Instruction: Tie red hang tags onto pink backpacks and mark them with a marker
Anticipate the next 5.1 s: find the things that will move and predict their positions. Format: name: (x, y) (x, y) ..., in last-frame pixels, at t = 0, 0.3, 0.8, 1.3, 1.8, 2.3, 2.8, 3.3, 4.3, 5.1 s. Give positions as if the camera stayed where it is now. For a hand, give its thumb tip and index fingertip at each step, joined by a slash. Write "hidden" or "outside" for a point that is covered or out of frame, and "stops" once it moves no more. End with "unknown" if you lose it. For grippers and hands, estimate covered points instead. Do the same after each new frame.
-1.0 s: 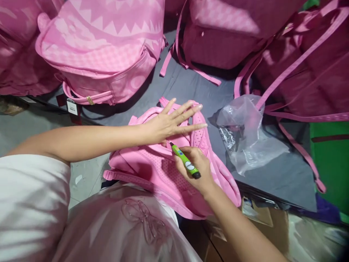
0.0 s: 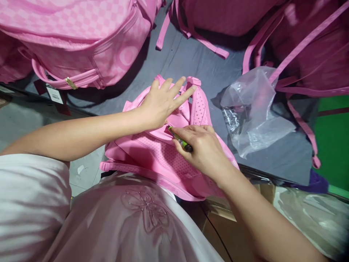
pink patterned backpack: (166, 147) (166, 148) (165, 146) (165, 145) (169, 144) (176, 151) (179, 149) (180, 147) (172, 145) (169, 146)
green marker: (180, 139) (176, 138) (176, 140) (177, 137) (176, 137) (165, 134) (162, 132) (164, 132) (160, 132) (165, 127)
left hand: (179, 123)/(195, 87) (172, 119)/(195, 88) (173, 119)/(195, 89) (167, 115)/(193, 89) (172, 120)/(192, 88) (148, 121)/(175, 80) (146, 119)/(174, 81) (143, 117)/(174, 79) (149, 118)/(173, 81) (147, 112)/(170, 81)
right hand: (177, 140)/(172, 132) (173, 138)/(169, 131) (170, 136)/(168, 130) (170, 136)/(169, 130) (170, 135)/(168, 131) (159, 133)/(157, 125) (155, 130)/(152, 122) (158, 130)/(155, 121) (154, 129)/(152, 123) (158, 126)/(150, 123)

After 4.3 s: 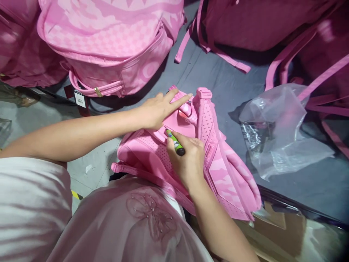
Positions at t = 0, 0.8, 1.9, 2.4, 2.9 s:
pink patterned backpack: (187, 156) (183, 157) (189, 166) (195, 169) (181, 165)
green marker: (175, 142) (182, 139) hidden hidden hidden
clear plastic bag of tags: (278, 131) (278, 131) (286, 127) (330, 137) (326, 137)
left hand: (164, 127)/(192, 94) (163, 121)/(189, 94) (161, 119)/(187, 96) (161, 124)/(189, 97) (159, 123)/(184, 97)
right hand: (169, 139)/(167, 132) (176, 137)/(167, 134) (276, 136)/(279, 128) (291, 139)/(287, 144) unknown

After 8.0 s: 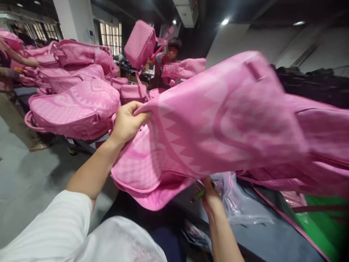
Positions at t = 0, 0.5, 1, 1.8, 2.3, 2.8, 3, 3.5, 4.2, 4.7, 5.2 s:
pink patterned backpack: (207, 131) (167, 190) (142, 184) (154, 186) (155, 183) (157, 179) (155, 182) (155, 183) (158, 178) (157, 173) (156, 179)
green marker: (199, 195) (187, 193) (175, 191) (188, 197) (198, 202) (185, 186) (189, 196) (186, 196) (194, 191) (176, 177) (183, 174)
right hand: (214, 174)/(207, 170) (187, 184)/(188, 167) (176, 170)/(177, 167) (181, 190)/(182, 190) (204, 188)/(201, 182) (181, 185)/(191, 176) (183, 189)/(192, 182) (182, 191)/(191, 184) (189, 186)/(189, 181) (181, 173)/(176, 170) (180, 176)/(176, 170)

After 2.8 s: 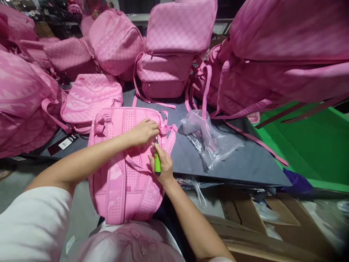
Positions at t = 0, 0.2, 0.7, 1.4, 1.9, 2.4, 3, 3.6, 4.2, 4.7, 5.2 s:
pink patterned backpack: (128, 164) (128, 167) (129, 166) (130, 161) (126, 157) (130, 161) (125, 168) (124, 158) (125, 150) (125, 150) (126, 164)
green marker: (157, 160) (166, 165) (164, 165) (170, 158) (150, 149) (157, 142) (147, 138) (170, 149) (171, 152) (170, 151) (169, 159)
left hand: (156, 137)/(155, 137) (162, 154)/(159, 149) (164, 152)/(158, 147) (149, 140)/(150, 136) (148, 138)/(147, 140) (140, 119)/(137, 112) (139, 118)/(137, 113) (149, 150)/(150, 141) (150, 145)/(148, 147) (150, 144)/(149, 149) (147, 146)/(145, 138)
right hand: (153, 159)/(159, 147) (160, 160)/(165, 150) (160, 160)/(165, 151) (164, 154)/(163, 148) (154, 143)/(150, 142) (155, 146)/(149, 142) (149, 130)/(150, 132) (162, 142)/(164, 141) (158, 147)/(158, 152) (158, 145)/(158, 151) (158, 151)/(160, 144)

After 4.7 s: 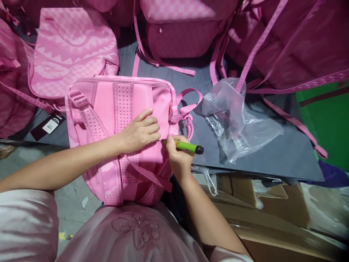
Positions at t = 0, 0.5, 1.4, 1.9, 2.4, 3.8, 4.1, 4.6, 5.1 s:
pink patterned backpack: (121, 142) (124, 161) (132, 185) (130, 177) (127, 170) (127, 166) (128, 170) (134, 171) (132, 169)
green marker: (185, 146) (193, 176) outside (103, 188) (108, 164) (104, 159) (104, 162) (102, 158) (93, 154)
left hand: (156, 134)/(154, 139) (152, 137)/(150, 126) (113, 143)/(120, 117) (119, 146)/(128, 113) (123, 135)/(131, 111) (122, 136)/(131, 110) (111, 144)/(115, 104) (105, 139)/(117, 105) (104, 138)/(117, 107)
right hand: (168, 136)/(167, 143) (169, 148)/(172, 135) (117, 183)/(101, 179) (124, 162)/(130, 155) (128, 154)/(125, 149) (126, 153)/(124, 151) (121, 154)/(117, 149) (115, 153)/(111, 145) (107, 150)/(104, 143)

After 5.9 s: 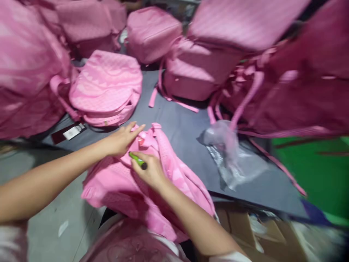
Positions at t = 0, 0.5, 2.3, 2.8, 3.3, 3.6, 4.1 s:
pink patterned backpack: (147, 182) (139, 180) (143, 182) (137, 180) (150, 190) (149, 202) (149, 202)
green marker: (138, 160) hidden (217, 157) stops
dark red hang tag: hidden hidden (275, 192) (252, 188) (284, 193) (191, 180) (160, 172)
left hand: (127, 145)/(143, 125) (128, 146)/(129, 118) (130, 150)/(131, 123) (128, 148)/(130, 122) (132, 148)/(137, 121) (178, 180)/(178, 172) (150, 184)/(146, 173)

